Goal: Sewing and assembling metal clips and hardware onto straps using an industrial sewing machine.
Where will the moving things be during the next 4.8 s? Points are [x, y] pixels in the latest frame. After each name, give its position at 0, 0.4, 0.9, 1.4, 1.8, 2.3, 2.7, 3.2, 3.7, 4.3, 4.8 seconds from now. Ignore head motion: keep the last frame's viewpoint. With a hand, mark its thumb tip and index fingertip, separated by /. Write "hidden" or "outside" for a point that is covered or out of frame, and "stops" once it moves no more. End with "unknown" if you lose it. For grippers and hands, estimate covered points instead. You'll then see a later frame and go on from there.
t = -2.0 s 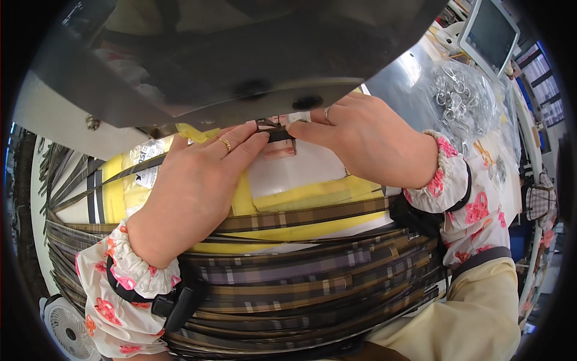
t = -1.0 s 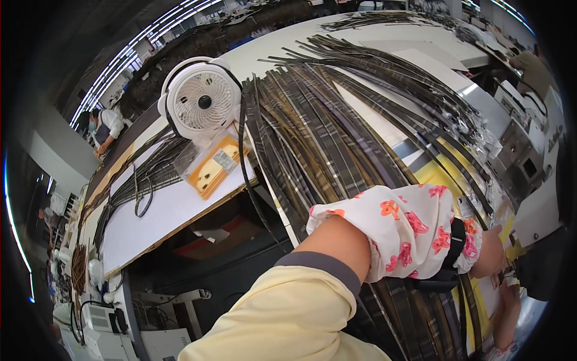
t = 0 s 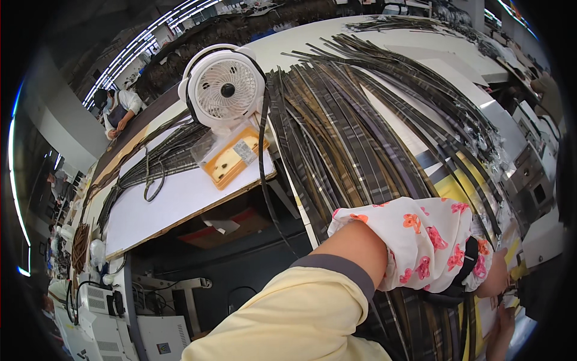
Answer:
dark plaid strap with metal clip: [469, 197] [469, 195] [467, 201] [470, 216] [480, 217] [484, 226] [485, 227] [486, 226] [485, 228] [483, 220] [481, 216]
left hand: [494, 297]/[487, 279] [485, 300]/[481, 280] [489, 291]/[491, 288] [487, 292]/[497, 294] [482, 273]/[492, 284] [482, 281]/[493, 292] [481, 281]/[489, 288] [480, 283]/[486, 290] [480, 281]/[495, 290] [483, 275]/[494, 284] [483, 277]/[494, 287]
right hand: [499, 320]/[500, 306] [500, 318]/[500, 303] [503, 316]/[507, 304] [492, 323]/[495, 315] [492, 316]/[493, 310] [487, 320]/[493, 306] [484, 323]/[495, 303] [489, 320]/[492, 311] [486, 323]/[492, 311] [488, 318]/[492, 308] [491, 314]/[495, 303]

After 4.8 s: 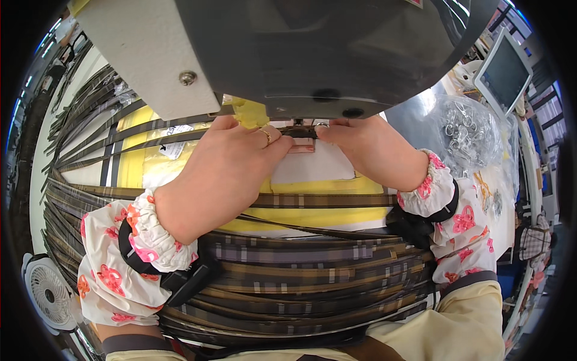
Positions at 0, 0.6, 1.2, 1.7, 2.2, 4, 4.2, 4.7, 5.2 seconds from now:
dark plaid strap with metal clip: [167, 140] [189, 124] [186, 122] [187, 119] [189, 117] [179, 144] [170, 145] [183, 129] [151, 133]
left hand: [253, 160]/[286, 142] [300, 147]/[302, 143] [312, 138]/[313, 135] [317, 139]/[316, 135] [317, 138]/[315, 133] [268, 175]/[259, 173] [270, 163]/[282, 142] [162, 139]/[174, 125] [235, 190]/[249, 170]
right hand: [340, 147]/[326, 137] [354, 126]/[340, 122] [358, 126]/[343, 123] [371, 130]/[348, 120] [373, 124]/[349, 114] [343, 152]/[329, 144] [337, 148]/[327, 139] [343, 183]/[334, 159] [360, 205]/[366, 190]

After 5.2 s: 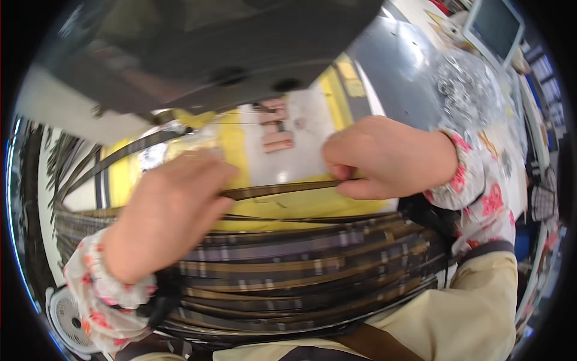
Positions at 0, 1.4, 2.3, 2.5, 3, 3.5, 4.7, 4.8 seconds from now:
brown plaid strap: [252, 192] [143, 196] [149, 200] [134, 204] [134, 198] [138, 183] [148, 179] [152, 180]
silver metal clip: hidden hidden [312, 150] [305, 162] [305, 153] [328, 119] [325, 113] [325, 112]
left hand: [210, 192]/[219, 169] [264, 175]/[252, 167] [264, 169]/[276, 122] [265, 177]/[279, 124] [271, 165]/[266, 159] [247, 153]/[267, 117] [239, 142]/[273, 123] [256, 139]/[290, 121]
right hand: [349, 186]/[353, 169] [446, 78]/[444, 76] [298, 151]/[292, 125] [300, 171]/[284, 148] [296, 169]/[274, 147] [313, 142]/[309, 122] [308, 128]/[306, 108] [308, 129]/[303, 107]

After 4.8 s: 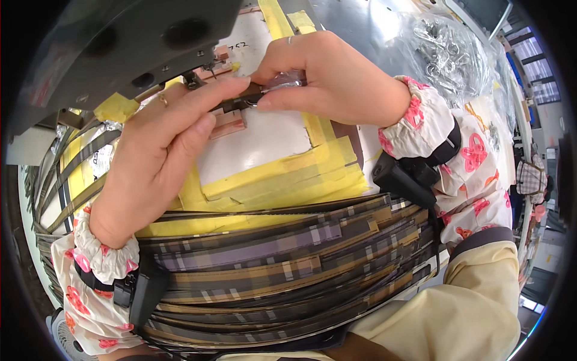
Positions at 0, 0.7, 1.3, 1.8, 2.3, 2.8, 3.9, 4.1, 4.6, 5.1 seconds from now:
brown plaid strap: [90, 191] [240, 104] [228, 107] [84, 187] [78, 185] [78, 178] stops
silver metal clip: [284, 83] [260, 103] [253, 104] [250, 90] [254, 92] [251, 82] hidden hidden hidden hidden
left hand: [200, 124]/[239, 96] [175, 132]/[214, 106] [183, 129]/[214, 100] [185, 133]/[215, 108] [165, 146]/[201, 112] [175, 147]/[198, 107] [157, 144]/[194, 104] [157, 143]/[195, 106] [159, 144]/[197, 105] [162, 142]/[195, 104]
right hand: [264, 105]/[258, 80] [271, 95]/[248, 92] [273, 95]/[244, 97] [284, 106]/[248, 100] [285, 107]/[248, 96] [282, 101]/[257, 91] [281, 90]/[253, 85] [281, 92]/[254, 87] [280, 96]/[258, 90] [284, 90]/[248, 85]

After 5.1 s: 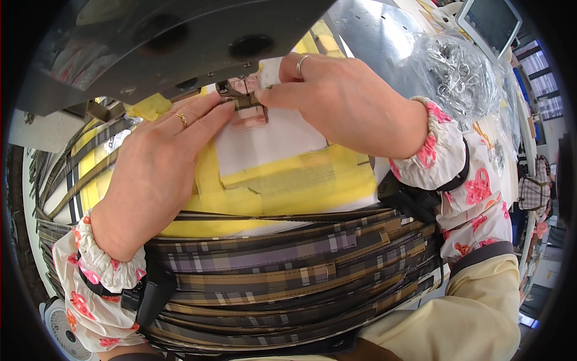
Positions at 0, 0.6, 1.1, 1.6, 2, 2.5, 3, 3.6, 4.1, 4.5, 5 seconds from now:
silver metal clip: hidden hidden hidden hidden hidden hidden [272, 100] [268, 99] [271, 98] [268, 91] [266, 87]
left hand: [184, 144]/[220, 110] [190, 138]/[216, 110] [185, 143]/[221, 110] [181, 148]/[220, 114] [183, 147]/[219, 114] [221, 158]/[245, 119] [197, 138]/[222, 116] [198, 140]/[229, 117] [191, 150]/[216, 130] [180, 146]/[207, 130] [182, 156]/[206, 132]
right hand: [305, 103]/[272, 95] [296, 96]/[269, 95] [302, 101]/[275, 98] [300, 105]/[271, 103] [298, 106]/[272, 101] [299, 163]/[276, 155] [293, 103]/[276, 101] [305, 116]/[290, 115] [305, 119]/[289, 114] [302, 113]/[289, 107] [306, 108]/[269, 95]

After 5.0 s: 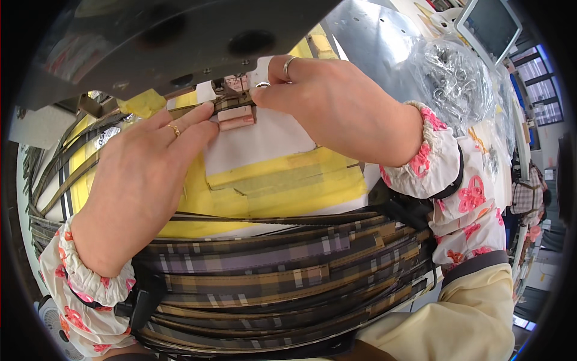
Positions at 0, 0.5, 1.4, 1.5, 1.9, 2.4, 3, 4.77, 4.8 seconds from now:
brown plaid strap: [83, 168] [84, 167] [85, 166] [85, 166] [87, 163] [88, 162] [88, 162] [105, 125] [105, 125]
silver metal clip: [263, 86] [262, 86] [266, 90] [265, 88] [264, 85] [263, 83] [266, 87] [140, 114] [140, 114]
dark gray plaid strap: [248, 220] [248, 220] [248, 220] [248, 220] [248, 220] [248, 220] [248, 220] [196, 198] [192, 194]
left hand: [176, 153]/[201, 129] [182, 148]/[195, 136] [185, 152]/[201, 142] [186, 151]/[201, 140] [184, 150]/[202, 137] [188, 149]/[201, 136] [182, 153]/[199, 142] [93, 147]/[97, 105] [106, 158]/[111, 119]
right hand: [303, 108]/[266, 93] [303, 107]/[267, 93] [299, 113]/[285, 104] [299, 111]/[284, 102] [300, 107]/[276, 96] [299, 104]/[283, 95] [300, 109]/[286, 101] [302, 196]/[321, 181] [302, 191]/[323, 179]

